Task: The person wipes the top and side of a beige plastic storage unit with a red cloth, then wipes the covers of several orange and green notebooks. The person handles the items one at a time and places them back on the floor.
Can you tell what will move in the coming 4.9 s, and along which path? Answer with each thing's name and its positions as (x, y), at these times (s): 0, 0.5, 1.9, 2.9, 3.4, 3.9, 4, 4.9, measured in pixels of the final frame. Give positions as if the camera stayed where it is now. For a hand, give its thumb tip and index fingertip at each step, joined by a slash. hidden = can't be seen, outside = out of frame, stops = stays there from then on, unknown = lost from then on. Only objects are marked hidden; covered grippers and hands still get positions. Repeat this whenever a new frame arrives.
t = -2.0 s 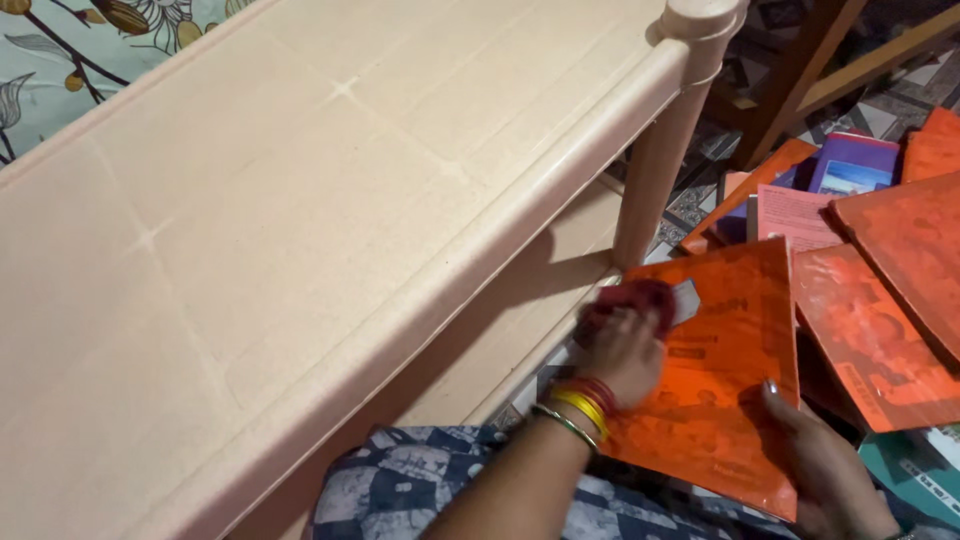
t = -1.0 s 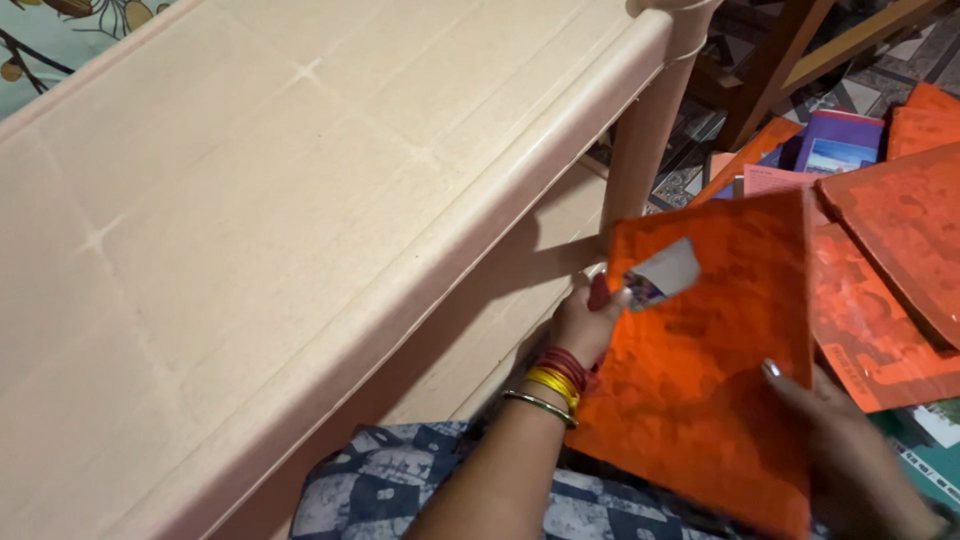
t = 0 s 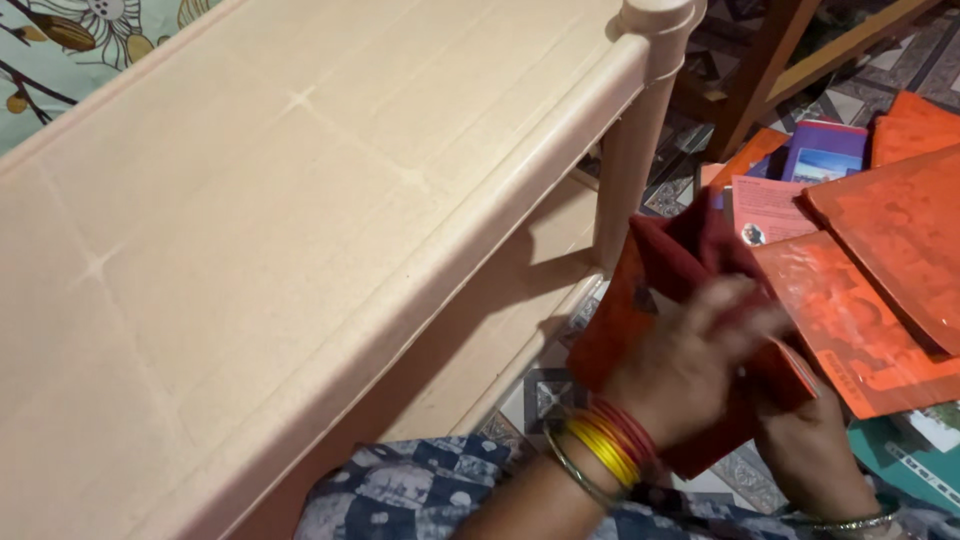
orange notebook with white label: (675, 353) (647, 301) hidden outside outside outside outside outside
dark red cloth: (705, 270) (735, 309) hidden hidden hidden outside outside outside
left hand: (716, 354)/(777, 316) (780, 372)/(828, 347) unknown
right hand: (743, 389)/(737, 341) (786, 375)/(817, 338) unknown

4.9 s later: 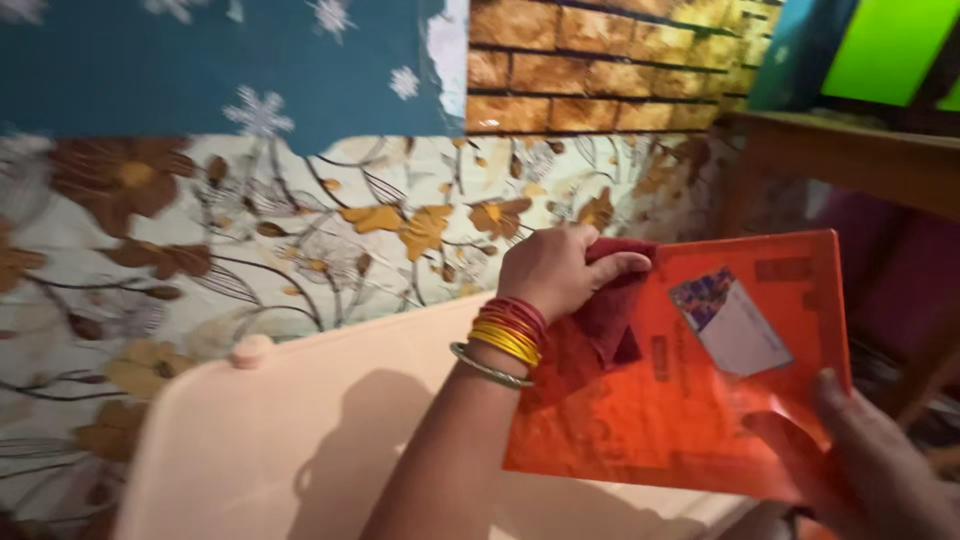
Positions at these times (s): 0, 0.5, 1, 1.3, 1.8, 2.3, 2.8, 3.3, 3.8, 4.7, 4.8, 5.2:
orange notebook with white label: (682, 368) (495, 290) (419, 377) (398, 389) (386, 413) (405, 360) (397, 330) (404, 363) (386, 402) (389, 390) (398, 388) (385, 399)
dark red cloth: (607, 300) (399, 310) (363, 329) (427, 318) (395, 313) (426, 338) (370, 278) (354, 319) (423, 355) (401, 363) (378, 357) (400, 361)
left hand: (638, 263)/(589, 263) (388, 247)/(363, 256) (400, 352)/(382, 320) (447, 352)/(431, 321) (423, 351)/(410, 310) (446, 365)/(429, 329) (401, 310)/(394, 268) (402, 340)/(388, 328) (426, 366)/(432, 346) (423, 388)/(418, 370) (398, 378)/(392, 360) (419, 373)/(416, 347)
right hand: (820, 370)/(781, 345) (536, 295)/(532, 289) (467, 331)/(452, 355) (464, 331)/(451, 361) (445, 334)/(434, 378) (482, 314)/(440, 328) (460, 314)/(422, 319) (425, 352)/(418, 356) (422, 373)/(400, 366) (438, 369)/(429, 366) (441, 369)/(432, 365) (428, 375)/(414, 373)

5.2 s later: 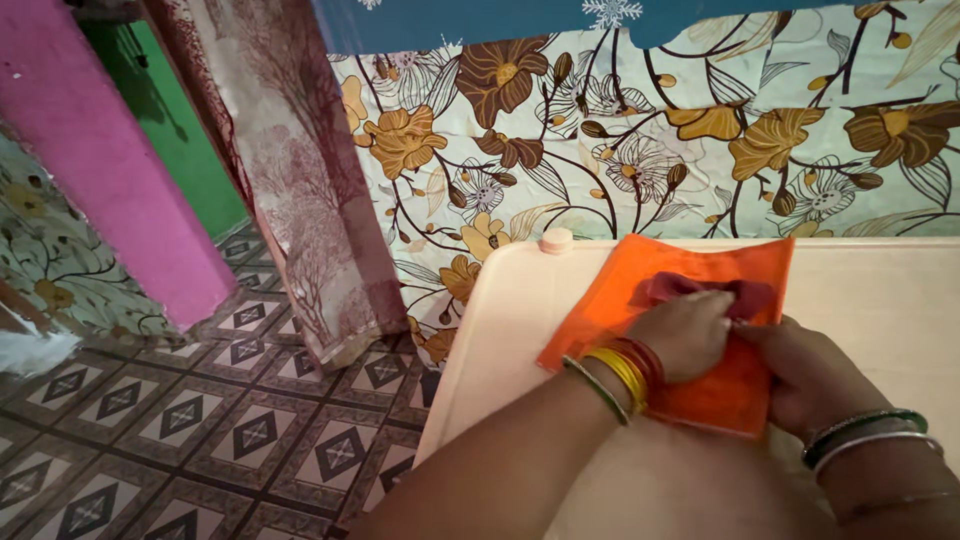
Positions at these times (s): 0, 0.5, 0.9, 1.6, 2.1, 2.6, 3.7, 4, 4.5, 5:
orange notebook with white label: (678, 330) (786, 236) (740, 274) (815, 245) outside hidden hidden hidden hidden hidden
dark red cloth: (705, 295) (682, 240) (682, 249) (712, 244) outside hidden hidden hidden hidden hidden
left hand: (727, 312)/(728, 287) (700, 267)/(700, 238) (712, 278)/(697, 241) (771, 274)/(740, 234) outside unknown
right hand: (736, 319)/(717, 314) (826, 272)/(849, 224) (786, 284)/(777, 258) (863, 277)/(857, 253) outside unknown

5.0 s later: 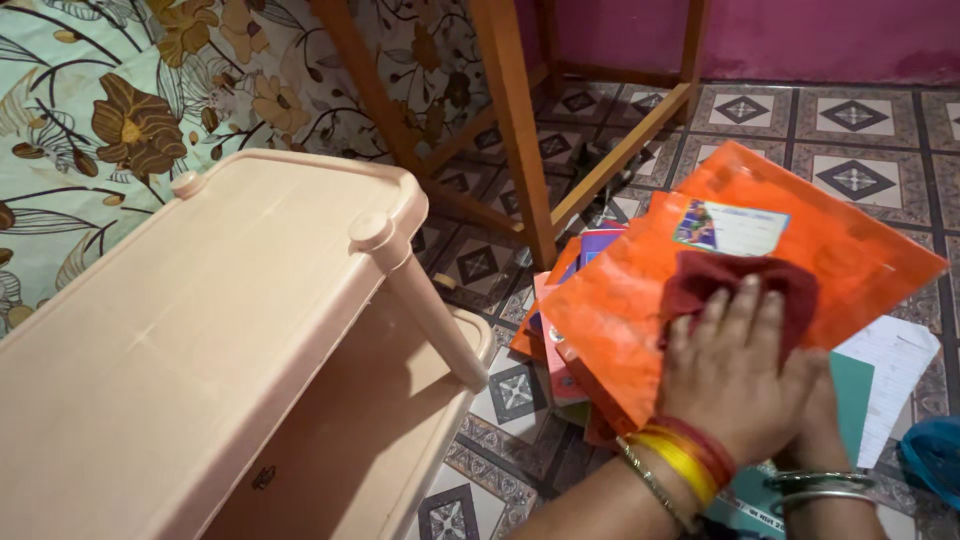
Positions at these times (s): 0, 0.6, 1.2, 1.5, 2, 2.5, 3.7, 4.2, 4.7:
orange notebook with white label: (735, 285) (736, 297) (705, 301) (718, 291) (725, 325) (715, 285) (778, 30) outside outside
dark red cloth: (738, 297) (778, 193) (691, 264) (651, 345) (693, 282) (696, 290) outside hidden hidden
left hand: (816, 347)/(769, 283) (822, 244)/(817, 195) (723, 304)/(713, 262) (703, 390)/(670, 339) (710, 305)/(723, 294) (708, 336)/(725, 308) outside unknown
right hand: (762, 341)/(755, 331) (853, 326)/(765, 322) (805, 321)/(750, 367) (773, 331)/(742, 365) (719, 346)/(718, 322) (723, 347)/(735, 312) (854, 32)/outside outside unknown

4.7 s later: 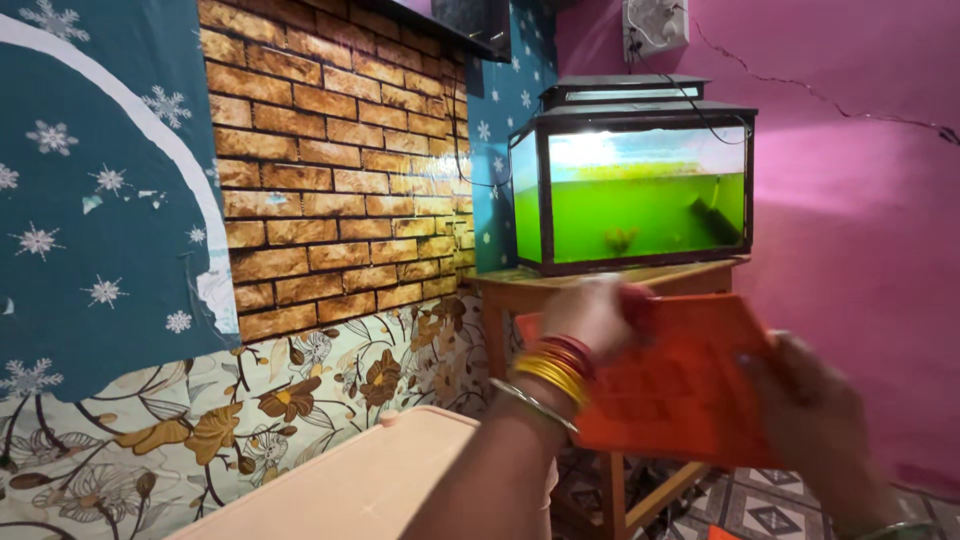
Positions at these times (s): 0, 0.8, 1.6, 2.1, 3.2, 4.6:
orange notebook with white label: (667, 375) (699, 392) (720, 409) (665, 420) (372, 481) (382, 485)
dark red cloth: (633, 309) (637, 306) (668, 406) (532, 397) (302, 457) (318, 513)
left hand: (659, 331)/(656, 300) (652, 347)/(653, 300) (719, 468)/(699, 420) (562, 388)/(507, 375) (330, 460)/(323, 442) (329, 501)/(321, 507)
right hand: (750, 361)/(756, 348) (730, 425)/(736, 404) (718, 464)/(773, 433) (675, 498)/(770, 448) (410, 490)/(404, 499) (428, 476)/(417, 500)

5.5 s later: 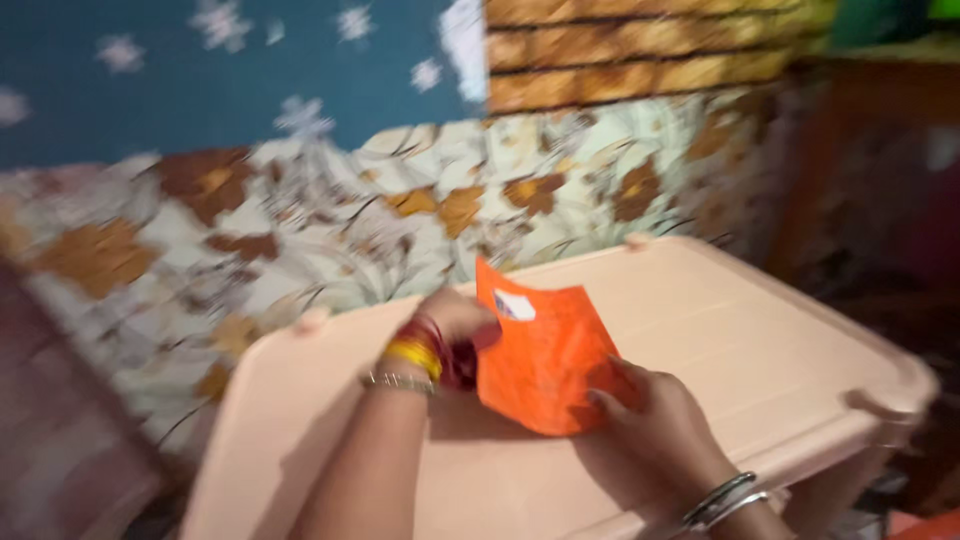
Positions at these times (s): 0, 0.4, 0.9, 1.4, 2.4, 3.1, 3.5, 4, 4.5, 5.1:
orange notebook with white label: (543, 353) (336, 453) (333, 450) (332, 450) (341, 447) (336, 453) (335, 447) (349, 441) (370, 473) hidden
dark red cloth: (465, 353) (216, 510) (236, 475) (238, 467) (242, 460) (244, 452) (257, 437) (283, 431) outside outside
left hand: (494, 338)/(486, 336) (246, 481)/(224, 483) (273, 481)/(250, 476) (246, 481)/(219, 441) (249, 473)/(240, 452) (272, 455)/(236, 458) (270, 441)/(242, 434) (278, 429)/(277, 424) outside/(751, 525) outside
right hand: (591, 393)/(611, 362) (383, 522)/(428, 432) outside/(419, 456) (423, 517)/(431, 457) (447, 473)/(469, 454) outside/(448, 478) (427, 511)/(437, 484) (420, 539)/(455, 463) outside/(778, 533) outside

